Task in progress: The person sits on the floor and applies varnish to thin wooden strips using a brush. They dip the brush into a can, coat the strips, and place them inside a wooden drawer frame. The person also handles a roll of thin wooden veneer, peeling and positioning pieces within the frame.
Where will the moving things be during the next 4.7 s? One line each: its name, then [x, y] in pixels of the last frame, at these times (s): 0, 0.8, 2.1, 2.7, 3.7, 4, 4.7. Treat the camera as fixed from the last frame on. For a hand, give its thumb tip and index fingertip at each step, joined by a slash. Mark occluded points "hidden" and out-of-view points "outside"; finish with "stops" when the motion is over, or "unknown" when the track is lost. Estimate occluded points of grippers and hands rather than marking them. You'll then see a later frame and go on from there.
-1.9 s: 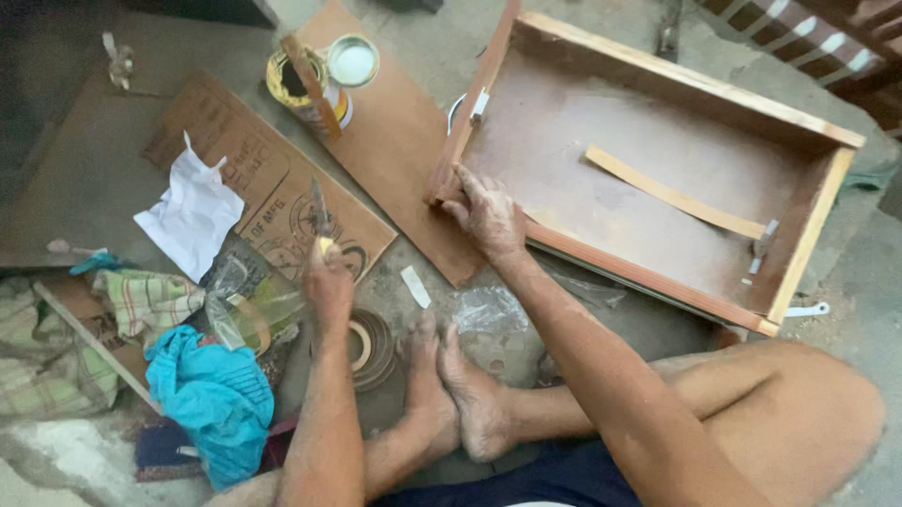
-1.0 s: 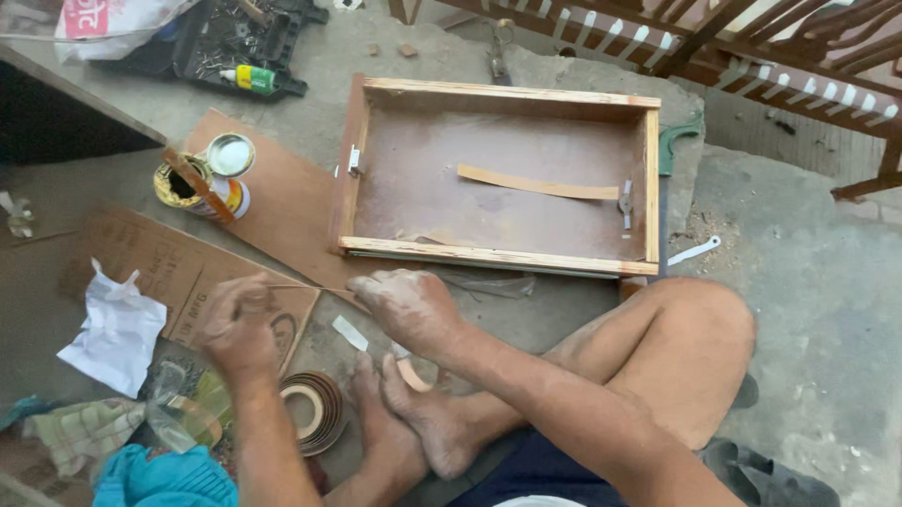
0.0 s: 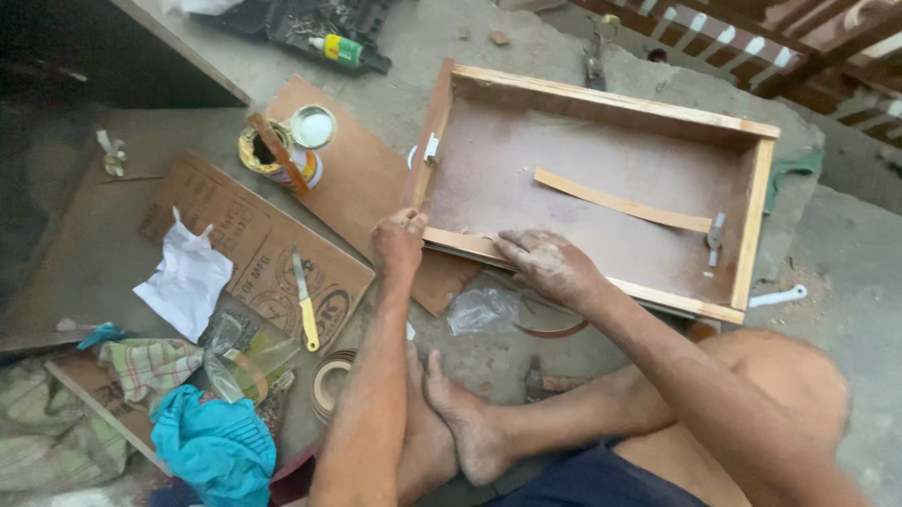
long wooden veneer strip: [543, 268] [582, 360] [582, 399] [526, 369] [541, 341] [573, 328] [622, 485]
left hand: [425, 212]/[420, 210] [464, 234]/[455, 207] [394, 282]/[394, 264] [375, 279]/[358, 254] [322, 336]/[338, 347] [396, 356]/[383, 323] outside/[496, 486]
right hand: [522, 277]/[505, 237] [498, 292]/[494, 266] outside/[715, 490] [855, 348]/[840, 323] [545, 354]/[565, 360] [569, 335]/[593, 354] [651, 460]/[638, 422]

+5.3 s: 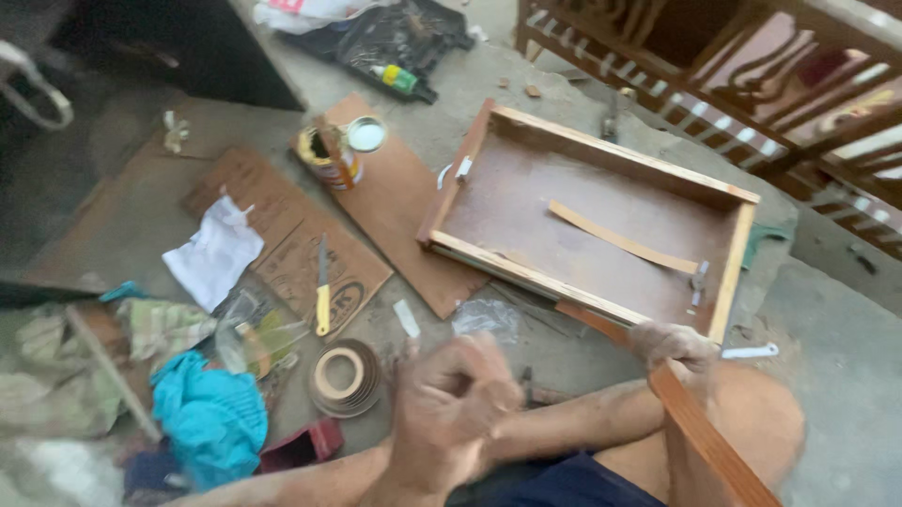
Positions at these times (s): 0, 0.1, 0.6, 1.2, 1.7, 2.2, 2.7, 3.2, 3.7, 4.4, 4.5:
long wooden veneer strip: [674, 394] [631, 376] [561, 343] [576, 309] [532, 300] [532, 302] [587, 274] [554, 349] [561, 308] [576, 297] [559, 288]
left hand: [484, 395]/[478, 404] [459, 352]/[464, 356] [558, 339]/[560, 333] [482, 350]/[509, 319] [554, 346]/[550, 322] [545, 343]/[547, 332] [558, 357]/[552, 354] [542, 410]/[541, 397] [459, 323]/[458, 306] [426, 246]/[429, 240] [429, 238]/[431, 234]
right hand: [662, 373]/[657, 371] [646, 370]/[650, 374] [560, 355]/[581, 362] [615, 341]/[588, 335] [561, 339]/[524, 327] [549, 338]/[525, 339] [589, 247]/[572, 247] [571, 247]/[557, 246] [695, 274]/[683, 267] [734, 348]/[729, 327] [704, 361]/[701, 331]

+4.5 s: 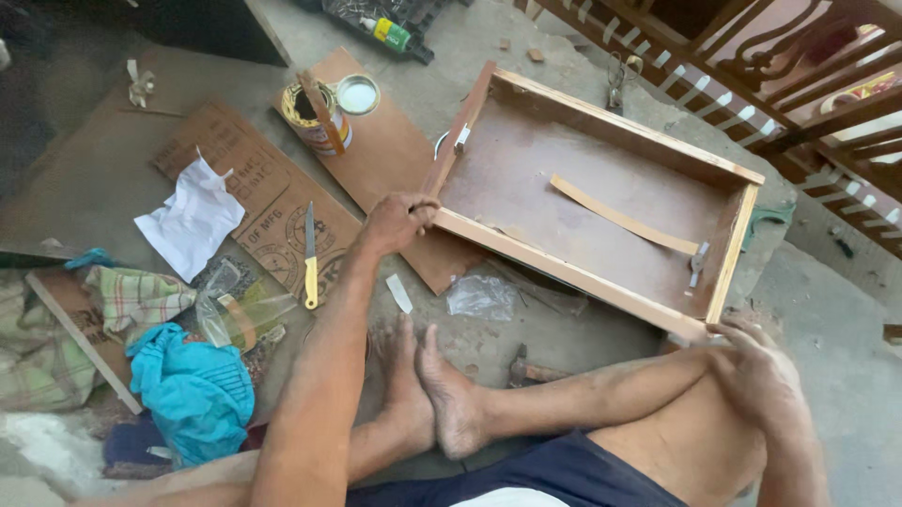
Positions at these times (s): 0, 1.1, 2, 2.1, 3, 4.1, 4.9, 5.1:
long wooden veneer strip: [568, 273] [540, 247] [551, 270] [547, 265] stops
flat metal glue spreader: [321, 113] [321, 113] [321, 113] [321, 113] [283, 52] [296, 89] [246, 99] [240, 110]
left hand: [430, 212]/[432, 207] [433, 196]/[428, 189] [355, 172]/[346, 173] [302, 146]/[299, 159] [259, 81]/[266, 69] [290, 79]/[279, 93] [217, 83]/[224, 91] [210, 99]/[212, 100]
right hand: [711, 354]/[711, 324] [559, 260]/[547, 246] [529, 266]/[520, 251] stops

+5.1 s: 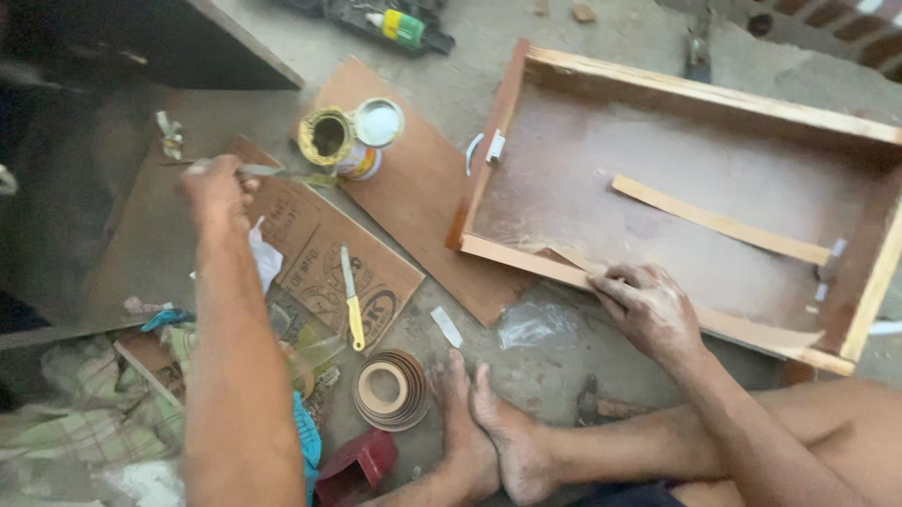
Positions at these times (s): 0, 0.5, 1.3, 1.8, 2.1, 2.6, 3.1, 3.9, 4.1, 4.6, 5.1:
long wooden veneer strip: [634, 296] [653, 301] stops
flat metal glue spreader: [265, 170] [451, 270] [460, 281] [447, 280] [448, 286] [445, 284] [465, 277] [456, 272] [466, 277] stops
left hand: [237, 166]/[239, 165] [393, 298]/[393, 289] [434, 313]/[431, 302] [431, 311]/[428, 301] [431, 315]/[426, 305] [427, 312]/[422, 302] [438, 312]/[433, 299] [435, 310]/[429, 299] [450, 313]/[445, 302] [448, 308]/[442, 305] [449, 310]/[441, 294]

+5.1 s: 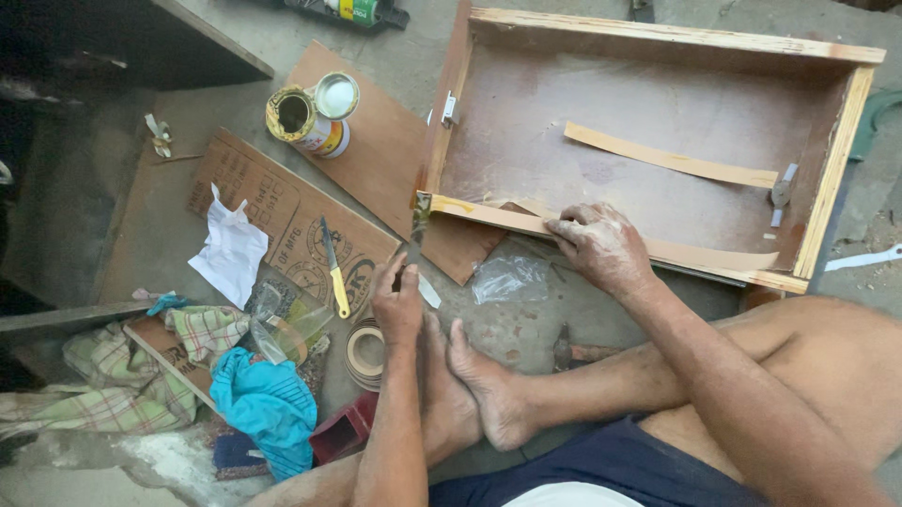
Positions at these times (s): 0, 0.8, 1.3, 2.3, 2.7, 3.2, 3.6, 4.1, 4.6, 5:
long wooden veneer strip: [595, 234] [595, 236] [596, 235] [581, 228] [597, 231] [583, 231] [581, 232] [571, 237] [568, 214] [554, 215]
flat metal glue spreader: [417, 234] [415, 230] [446, 239] [581, 259] [458, 234] [527, 240] [557, 251] [540, 240] [528, 237] [528, 240]
left hand: [412, 267]/[404, 253] [411, 266]/[402, 252] [447, 272]/[437, 248] [572, 291]/[565, 266] [460, 266]/[450, 244] [524, 280]/[516, 256] [550, 286]/[543, 263] [534, 276]/[528, 252] [522, 276]/[515, 252] [519, 276]/[514, 253]
right hand: [561, 239]/[552, 226] [560, 239]/[552, 226] [559, 240]/[551, 226] [647, 244]/[647, 232] [650, 247]/[651, 236] [650, 245]/[643, 231] [642, 247]/[646, 231] [638, 246]/[637, 235] [629, 224]/[628, 214] [620, 241]/[620, 232]

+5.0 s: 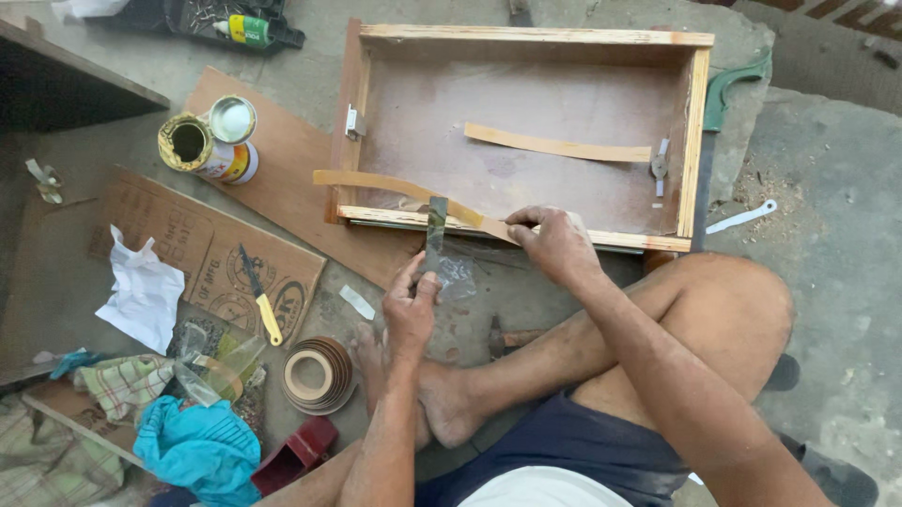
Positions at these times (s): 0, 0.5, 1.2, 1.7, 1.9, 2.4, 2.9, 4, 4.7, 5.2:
long wooden veneer strip: [451, 210] [418, 204] [398, 195] [404, 201] [401, 193] [384, 182] [381, 183] [390, 170] [403, 158] [406, 158]
flat metal glue spreader: [434, 238] [430, 235] [442, 246] [414, 243] [468, 264] [451, 254] [447, 260] [446, 241] [476, 260] [467, 255]
left hand: [430, 273]/[423, 253] [428, 270]/[421, 249] [435, 282]/[427, 261] [409, 280]/[404, 261] [451, 292]/[447, 272] [441, 290]/[439, 270] [438, 294]/[435, 275] [437, 272]/[434, 252] [459, 288]/[459, 268] [454, 290]/[454, 271]
right hand: [512, 226]/[512, 218] [509, 237]/[514, 230] [482, 226]/[486, 218] [513, 259]/[513, 243] [508, 251]/[510, 236] [503, 249]/[513, 227] [512, 249]/[515, 225] [509, 249]/[512, 221] [521, 265]/[520, 209] [514, 266]/[527, 208]

